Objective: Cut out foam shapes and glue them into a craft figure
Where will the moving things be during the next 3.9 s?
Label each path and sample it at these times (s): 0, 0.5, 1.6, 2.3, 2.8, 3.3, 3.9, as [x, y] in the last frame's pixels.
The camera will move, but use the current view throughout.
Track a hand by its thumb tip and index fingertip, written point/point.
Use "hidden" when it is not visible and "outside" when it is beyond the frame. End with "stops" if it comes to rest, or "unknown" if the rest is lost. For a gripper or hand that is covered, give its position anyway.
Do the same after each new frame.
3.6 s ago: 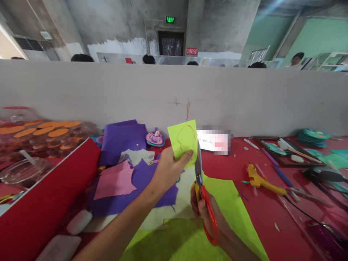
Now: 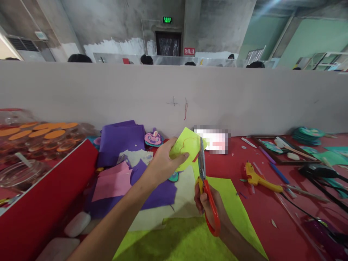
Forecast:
red and yellow scissors: [203, 181] [206, 183] [202, 183] [198, 187] [201, 184] [200, 185] [198, 185]
lime foam piece with traced shape: [188, 147] [193, 153] [180, 140] [174, 146] [179, 151] [178, 145] [176, 139]
left hand: [189, 153]/[186, 148] [194, 159]/[192, 156] [179, 139]/[173, 134] [187, 148]/[187, 155] [193, 152]/[189, 165] unknown
right hand: [202, 192]/[196, 197] [206, 190]/[194, 191] [202, 195]/[196, 200] [200, 199]/[191, 205] [202, 195]/[191, 197] [201, 198]/[194, 202] [199, 199]/[194, 204]

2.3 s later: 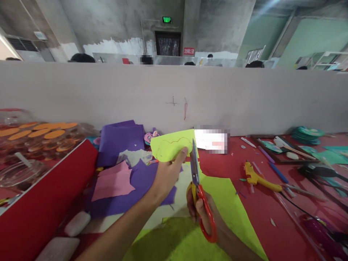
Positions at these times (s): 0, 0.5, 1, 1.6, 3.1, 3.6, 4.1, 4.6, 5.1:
lime foam piece with traced shape: [173, 146] [178, 150] [177, 145] [175, 139] [178, 139] [182, 142] [182, 143] [180, 139] [180, 135]
left hand: [187, 148]/[187, 155] [192, 152]/[189, 164] unknown
right hand: [200, 199]/[190, 205] [202, 194]/[191, 197] [200, 198]/[194, 202] [198, 199]/[193, 204] [199, 198]/[193, 202] [201, 197]/[190, 195] unknown

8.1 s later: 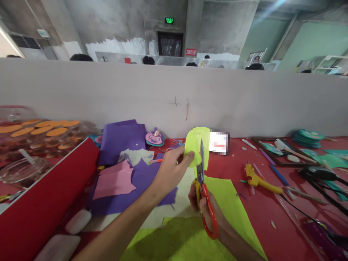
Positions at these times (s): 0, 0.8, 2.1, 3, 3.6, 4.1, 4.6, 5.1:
lime foam piece with traced shape: [196, 146] [191, 147] [192, 148] [189, 147] [189, 146] [193, 151] [194, 153] [192, 154]

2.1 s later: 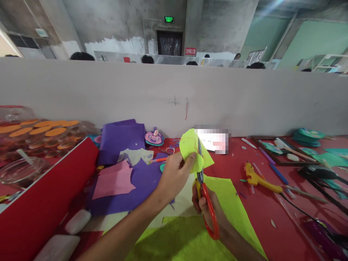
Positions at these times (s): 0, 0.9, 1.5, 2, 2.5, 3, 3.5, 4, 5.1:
left hand: [195, 152]/[191, 167] [190, 148]/[182, 161] [188, 147]/[186, 158] [193, 151]/[189, 163] [195, 154]/[189, 165] [192, 149]/[185, 158] [193, 153]/[193, 158] [195, 154]/[194, 161] [186, 148]/[184, 154]
right hand: [202, 196]/[194, 199] [199, 189]/[197, 202] [197, 198]/[192, 202] unknown

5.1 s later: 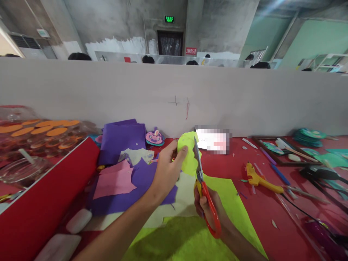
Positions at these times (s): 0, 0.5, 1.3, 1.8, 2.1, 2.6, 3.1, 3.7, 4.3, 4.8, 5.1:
lime foam piece with traced shape: [188, 149] [184, 147] [178, 142] [182, 147] [183, 146] [186, 150] [186, 150] [184, 149] [182, 147] [176, 145] [172, 143]
left hand: [187, 147]/[185, 154] [183, 144]/[176, 155] [176, 139]/[175, 147] [182, 143]/[179, 153] [182, 144]/[178, 153] [187, 149]/[183, 157] [187, 148]/[181, 157] [186, 147]/[182, 156] [183, 145]/[182, 151] [177, 141]/[175, 142] [171, 138]/[169, 137]
right hand: [202, 196]/[197, 201] [202, 197]/[198, 202] [195, 199]/[196, 204] [198, 198]/[194, 201] [199, 198]/[191, 193] [200, 194]/[193, 197] [202, 198]/[196, 200] [201, 196]/[197, 201] [198, 195]/[198, 200] stops

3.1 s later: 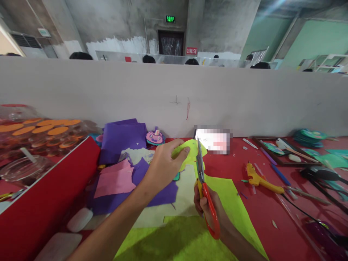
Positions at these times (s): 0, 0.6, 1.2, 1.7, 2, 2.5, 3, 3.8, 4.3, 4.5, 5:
lime foam piece with traced shape: [186, 149] [185, 149] [182, 147] [177, 145] [173, 142] [172, 142] [178, 146] [178, 147] [177, 146] [177, 146] [192, 154]
left hand: [188, 148]/[182, 157] [187, 147]/[183, 155] [184, 145]/[183, 150] [178, 141]/[176, 142] [172, 138]/[170, 137] [172, 137]/[171, 137] [179, 141]/[178, 142] [179, 142]/[178, 142] [177, 141]/[177, 142] [177, 140]/[176, 142] [191, 149]/[182, 154]

